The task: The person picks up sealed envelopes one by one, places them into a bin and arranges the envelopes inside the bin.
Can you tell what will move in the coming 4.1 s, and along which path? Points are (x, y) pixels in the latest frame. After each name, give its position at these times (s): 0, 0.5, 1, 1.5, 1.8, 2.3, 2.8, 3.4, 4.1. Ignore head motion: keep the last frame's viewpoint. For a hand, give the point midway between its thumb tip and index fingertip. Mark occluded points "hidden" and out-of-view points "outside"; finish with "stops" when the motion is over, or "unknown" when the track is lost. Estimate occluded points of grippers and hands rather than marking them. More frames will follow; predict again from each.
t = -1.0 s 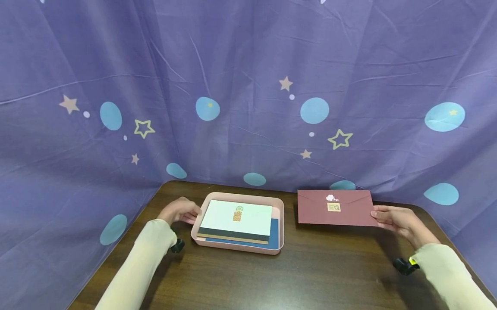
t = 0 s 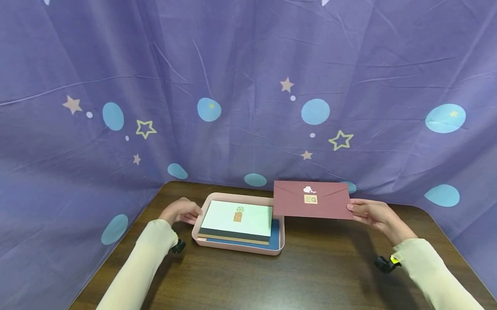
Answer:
maroon envelope: (312, 199) (300, 201) (289, 209) (279, 211) (274, 214) (269, 216) (259, 217) (247, 216) (237, 216)
right hand: (343, 205) (331, 205) (317, 209) (306, 211) (300, 211) (295, 213) (284, 215) (271, 216) (261, 215)

